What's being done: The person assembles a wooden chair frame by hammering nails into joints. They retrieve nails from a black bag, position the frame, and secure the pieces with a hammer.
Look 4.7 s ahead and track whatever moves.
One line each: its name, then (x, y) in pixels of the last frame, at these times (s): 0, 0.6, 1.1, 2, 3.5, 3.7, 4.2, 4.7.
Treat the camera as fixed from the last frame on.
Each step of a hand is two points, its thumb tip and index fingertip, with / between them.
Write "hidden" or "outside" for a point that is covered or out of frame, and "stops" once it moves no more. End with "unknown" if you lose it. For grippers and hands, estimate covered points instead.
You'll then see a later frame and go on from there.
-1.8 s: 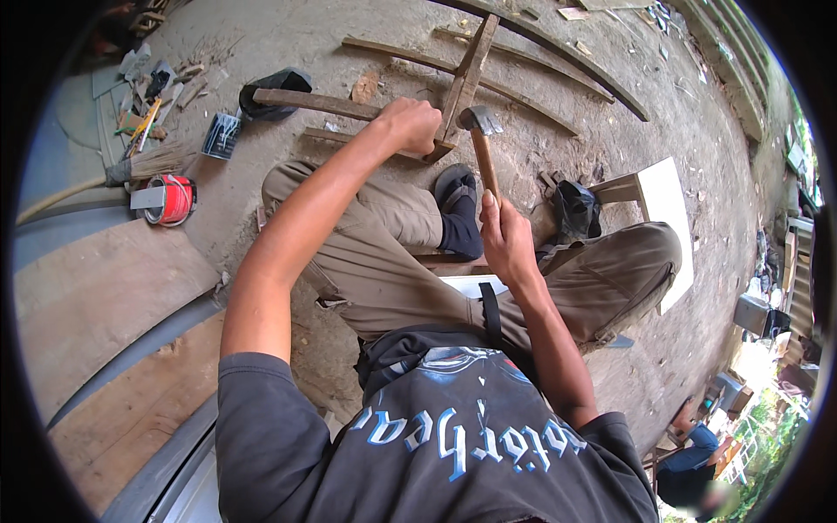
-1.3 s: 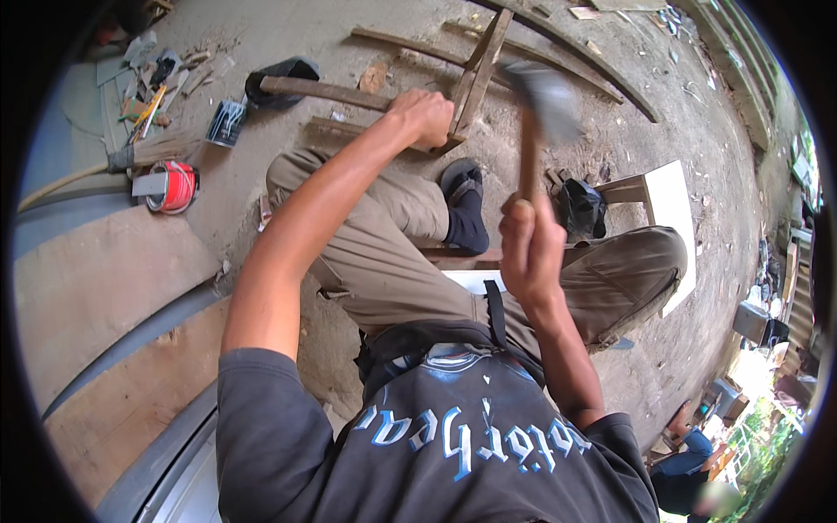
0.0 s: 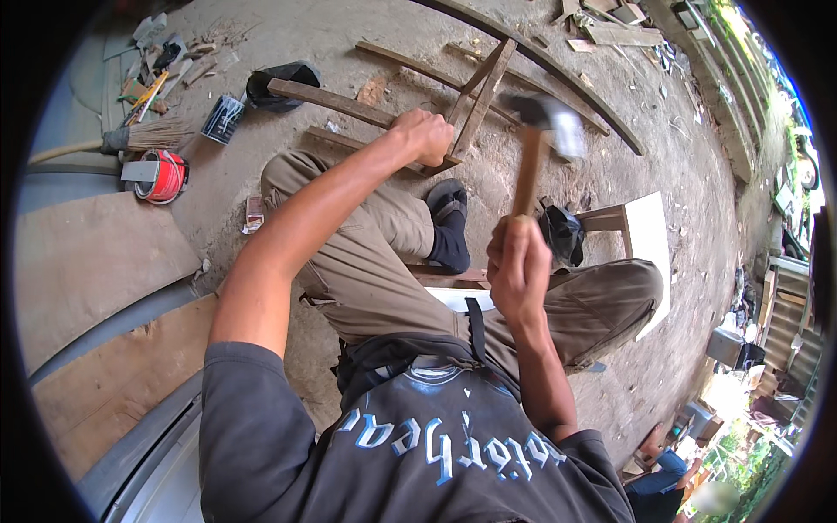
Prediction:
wooden chair frame: (473, 102) (474, 98) (477, 99) (475, 95) (479, 9) (482, 7) (494, 3) (502, 15)
claw hammer with wooden handle: (532, 170) (600, 186) (569, 193) (620, 166) hidden (600, 286) stops
left hand: (429, 146)/(428, 143) (426, 148)/(426, 145) (427, 148)/(427, 146) (439, 153)/(437, 129) (378, 32)/(381, 54) (374, 29)/(377, 52) (372, 31)/(381, 52) (371, 32)/(381, 59)
right hand: (519, 224)/(501, 243) (532, 230)/(514, 238) (517, 229)/(506, 235) (550, 189)/(532, 207) (539, 111)/(541, 122) (545, 113)/(542, 124) (578, 109)/(564, 117) (579, 128)/(571, 135)

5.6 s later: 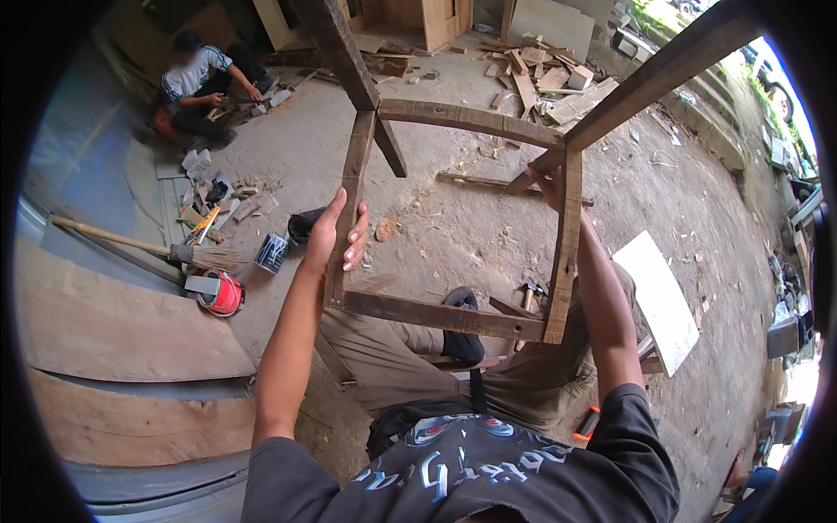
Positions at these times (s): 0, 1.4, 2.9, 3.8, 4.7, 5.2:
wooden chair frame: (464, 137) (455, 184) (462, 188) (456, 200) (454, 193) (457, 190)
left hand: (336, 188)/(362, 211) (364, 229)/(394, 245) (390, 294)/(387, 293) (404, 295)/(395, 293) (400, 304)/(392, 299) (385, 223)/(392, 247)
right hand: (530, 174)/(534, 168) (548, 213)/(525, 226) (522, 298)/(522, 304) (505, 300)/(511, 299) (502, 305)/(509, 303) (548, 243)/(529, 257)

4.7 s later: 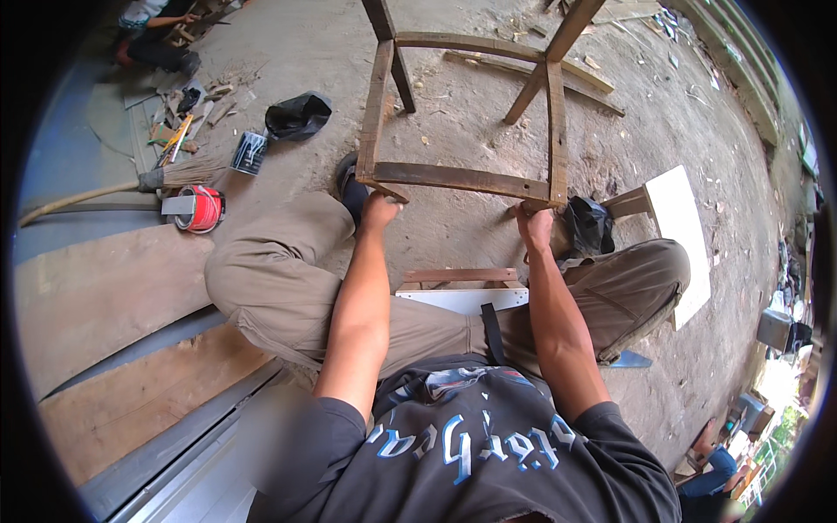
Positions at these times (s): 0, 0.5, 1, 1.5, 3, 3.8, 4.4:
wooden chair frame: (468, 76) (474, 73) (478, 72) (478, 67) (474, 80) (474, 94) (471, 89)
left hand: (399, 198)/(390, 191) (380, 109)/(390, 136) (387, 106)/(377, 141) (391, 106)/(368, 108) (367, 164)/(367, 164) (406, 195)/(392, 184) (403, 195)/(393, 186)
right hand: (516, 208)/(523, 207) (580, 152)/(554, 161) (569, 146)/(550, 166) (552, 136)/(557, 148) (596, 141)/(576, 147) (529, 210)/(535, 199) (525, 210)/(532, 198)

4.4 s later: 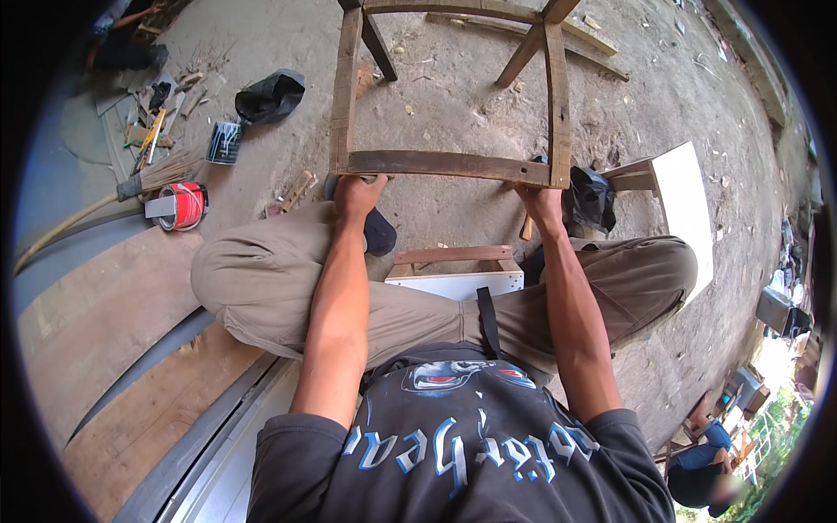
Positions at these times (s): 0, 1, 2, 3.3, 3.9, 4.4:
wooden chair frame: (452, 55) (451, 49) (436, 48) stops
claw hammer with wooden handle: (528, 225) (528, 225) (528, 225) (528, 225) (528, 225) (539, 192)
left hand: (385, 175)/(373, 166) (417, 209)/(397, 200) (472, 126)/(458, 124) (462, 114)/(455, 110) (447, 107)/(440, 101) (516, 54)/(510, 56)
right hand: (518, 184)/(525, 171) (533, 190)/(538, 175) (560, 165)/(559, 174) (538, 195)/(537, 202) (514, 257)/(516, 254) (525, 240)/(527, 245)

